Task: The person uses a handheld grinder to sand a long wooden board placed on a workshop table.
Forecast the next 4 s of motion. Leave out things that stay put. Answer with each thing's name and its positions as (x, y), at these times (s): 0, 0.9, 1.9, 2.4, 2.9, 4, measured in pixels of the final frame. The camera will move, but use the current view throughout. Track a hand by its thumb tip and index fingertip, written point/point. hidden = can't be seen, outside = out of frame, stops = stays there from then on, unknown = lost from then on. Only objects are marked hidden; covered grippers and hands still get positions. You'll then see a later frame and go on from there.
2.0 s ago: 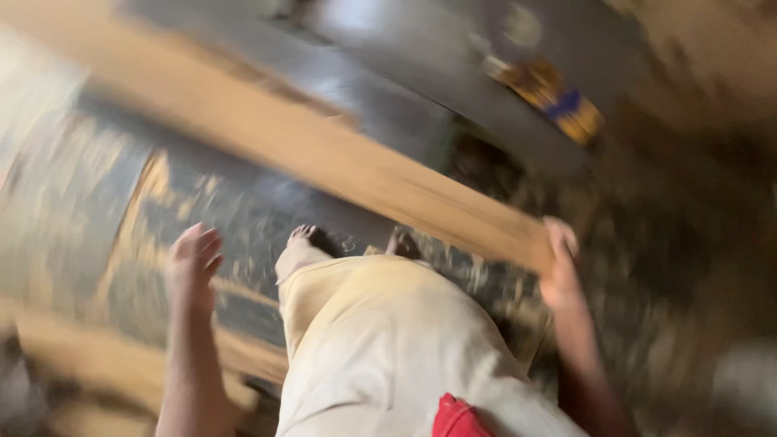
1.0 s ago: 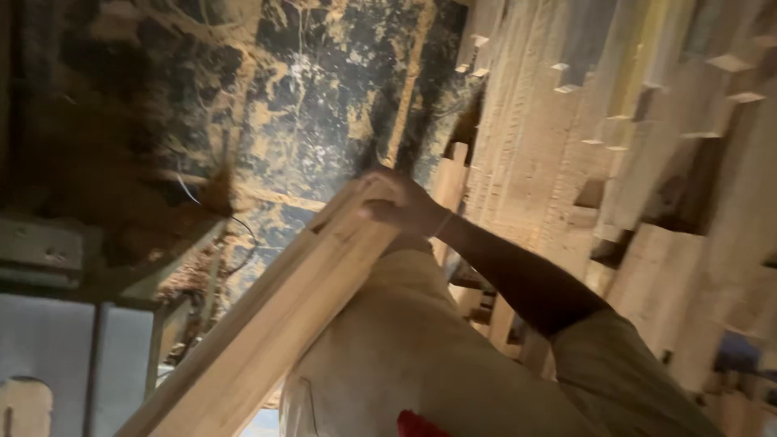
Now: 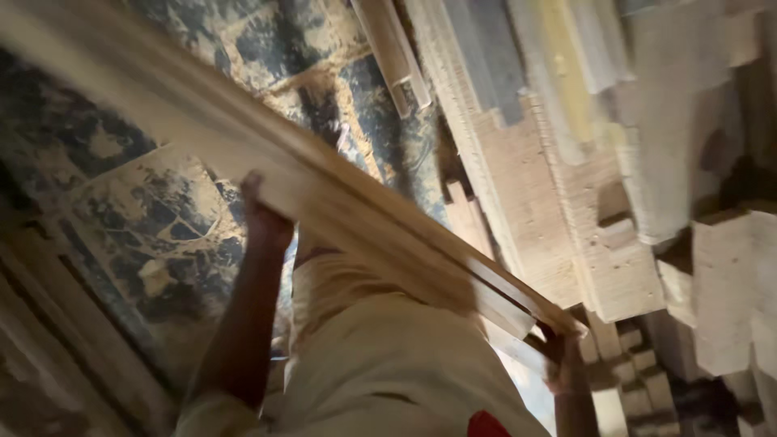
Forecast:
long wooden board with tenon ends: (285, 176) (344, 67) (402, 29) (402, 29) (402, 29) hidden
long wooden board with tenon ends: (474, 237) (474, 237) (443, 274) (430, 289) (462, 432) outside
left hand: (275, 194)/(268, 195) (312, 54)/(301, 41) (176, 159)/(179, 148) (340, 182)/(342, 170) (386, 203)/(390, 185) outside
right hand: (581, 329)/(552, 311) (404, 192)/(415, 201) unknown

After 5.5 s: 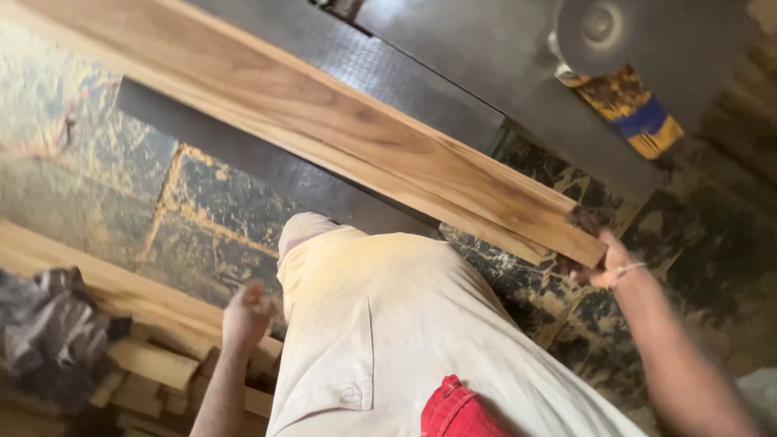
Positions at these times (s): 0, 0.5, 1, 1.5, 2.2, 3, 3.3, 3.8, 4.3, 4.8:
long wooden board with tenon ends: (303, 112) (320, 117) (281, 81) (280, 70) (268, 73) stops
yellow angle grinder: (611, 91) (606, 91) (674, 334) outside (218, 269) outside outside (251, 128) (376, 201) outside
left hand: (278, 304)/(263, 284) (300, 329)/(295, 320) (203, 128)/(182, 35) (207, 88)/outside (258, 287)/(260, 214) outside/(42, 22) (66, 58)/(117, 57) (287, 177)/(318, 173) (402, 244)/(415, 241) (73, 29)/(127, 42)
right hand: (586, 217)/(564, 241) (591, 129)/(638, 83) (649, 349)/(655, 345) outside/(445, 435) (250, 252)/(319, 218) (21, 95)/(41, 7) (65, 101)/(114, 50) (278, 207)/(324, 180) (382, 257)/(420, 238) (94, 77)/(128, 30)

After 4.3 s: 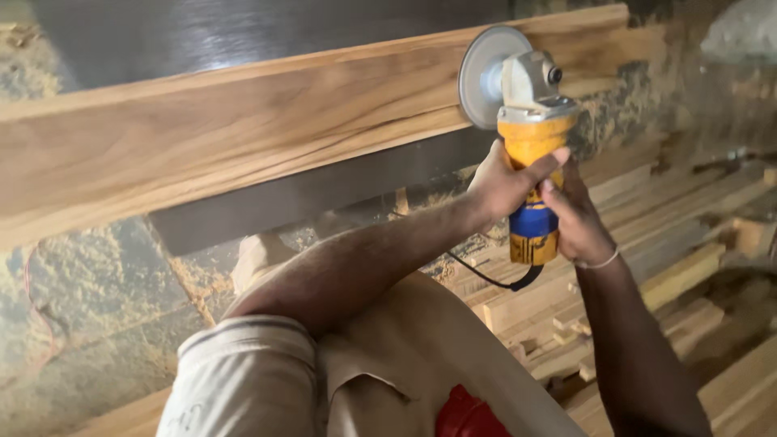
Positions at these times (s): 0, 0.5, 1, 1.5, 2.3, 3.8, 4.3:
yellow angle grinder: (534, 140) (142, 220) (216, 210) outside (111, 220) outside (244, 187)
left hand: (560, 156)/(538, 145) (149, 236)/(178, 201) (197, 234)/(227, 200) outside (110, 245)/(147, 205) outside/(14, 250) (261, 208)/(269, 181)
right hand: (542, 180)/(540, 139) (200, 259)/(171, 189) (255, 254)/(249, 204) (29, 310)/outside (167, 276)/(151, 203) outside (286, 239)/(276, 172)

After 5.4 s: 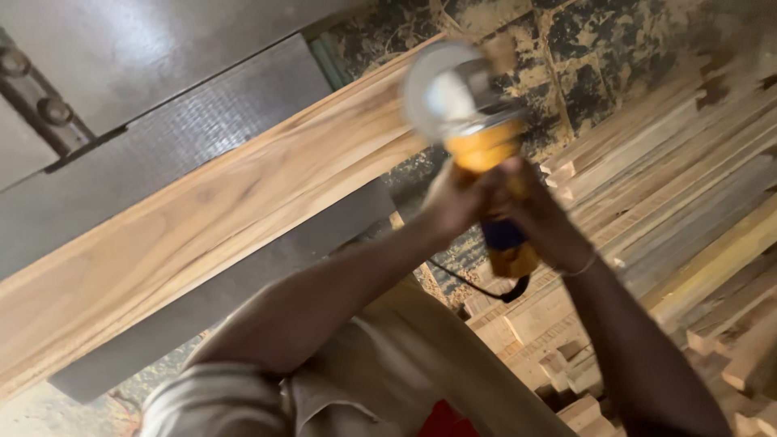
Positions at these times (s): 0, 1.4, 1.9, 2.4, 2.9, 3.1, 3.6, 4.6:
yellow angle grinder: (483, 148) (396, 185) (237, 281) (4, 415) outside outside (181, 305) (511, 131)
left hand: (503, 169)/(496, 166) (420, 199)/(411, 179) (254, 300)/(260, 263) outside/(41, 386) outside outside (180, 334)/(205, 297) (304, 247)/(260, 171)
right hand: (490, 194)/(484, 159) (418, 245)/(430, 175) (265, 350)/(270, 263) outside/(29, 391) outside outside (217, 361)/(215, 291) (513, 184)/(504, 154)

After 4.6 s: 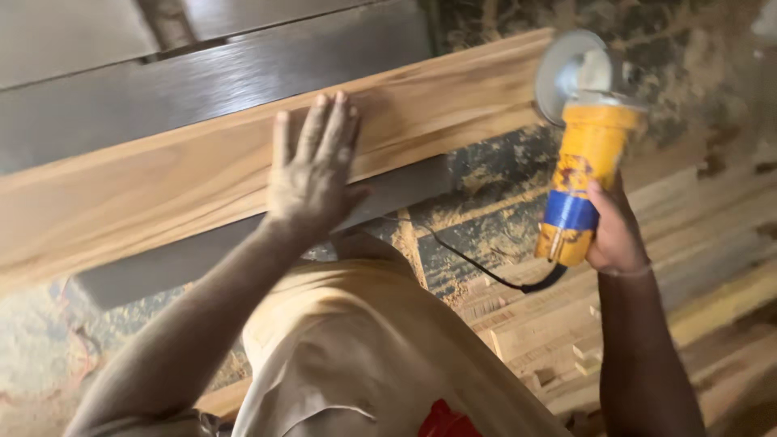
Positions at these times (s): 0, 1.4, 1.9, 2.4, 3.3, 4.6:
yellow angle grinder: (595, 136) outside (149, 257) (305, 213) (535, 151) (585, 127)
left hand: (378, 199)/(359, 113) outside (144, 279)/(171, 242) (315, 239)/(322, 208) (564, 164)/(545, 160) (609, 148)/(581, 144)
right hand: (587, 185)/(577, 157) outside (179, 312)/(176, 244) (328, 272)/(330, 211) (546, 199)/(543, 156) (567, 203)/(587, 152)

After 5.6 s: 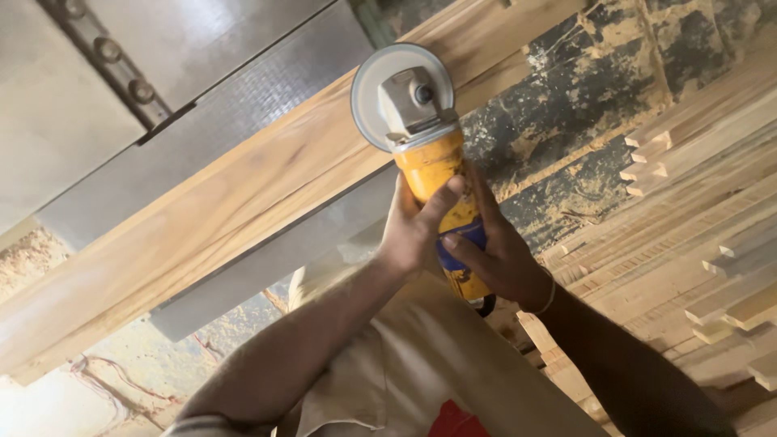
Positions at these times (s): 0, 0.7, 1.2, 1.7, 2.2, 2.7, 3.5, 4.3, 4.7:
yellow angle grinder: (430, 164) (209, 287) (82, 360) outside (109, 333) (245, 272) (469, 156) (515, 132) (261, 292)
left hand: (453, 183)/(440, 157) (223, 305)/(236, 269) (87, 376)/(107, 337) outside/(2, 389) (106, 352)/(125, 317) (253, 292)/(268, 256) (492, 175)/(481, 155) (263, 246)/(192, 203) (256, 338)/(277, 300)
right hand: (449, 237)/(472, 160) (242, 354)/(239, 275) (135, 406)/(97, 343) (53, 434)/outside (158, 380)/(122, 314) (273, 332)/(264, 253) (483, 229)/(493, 152) (522, 193)/(530, 139) (306, 330)/(290, 266)

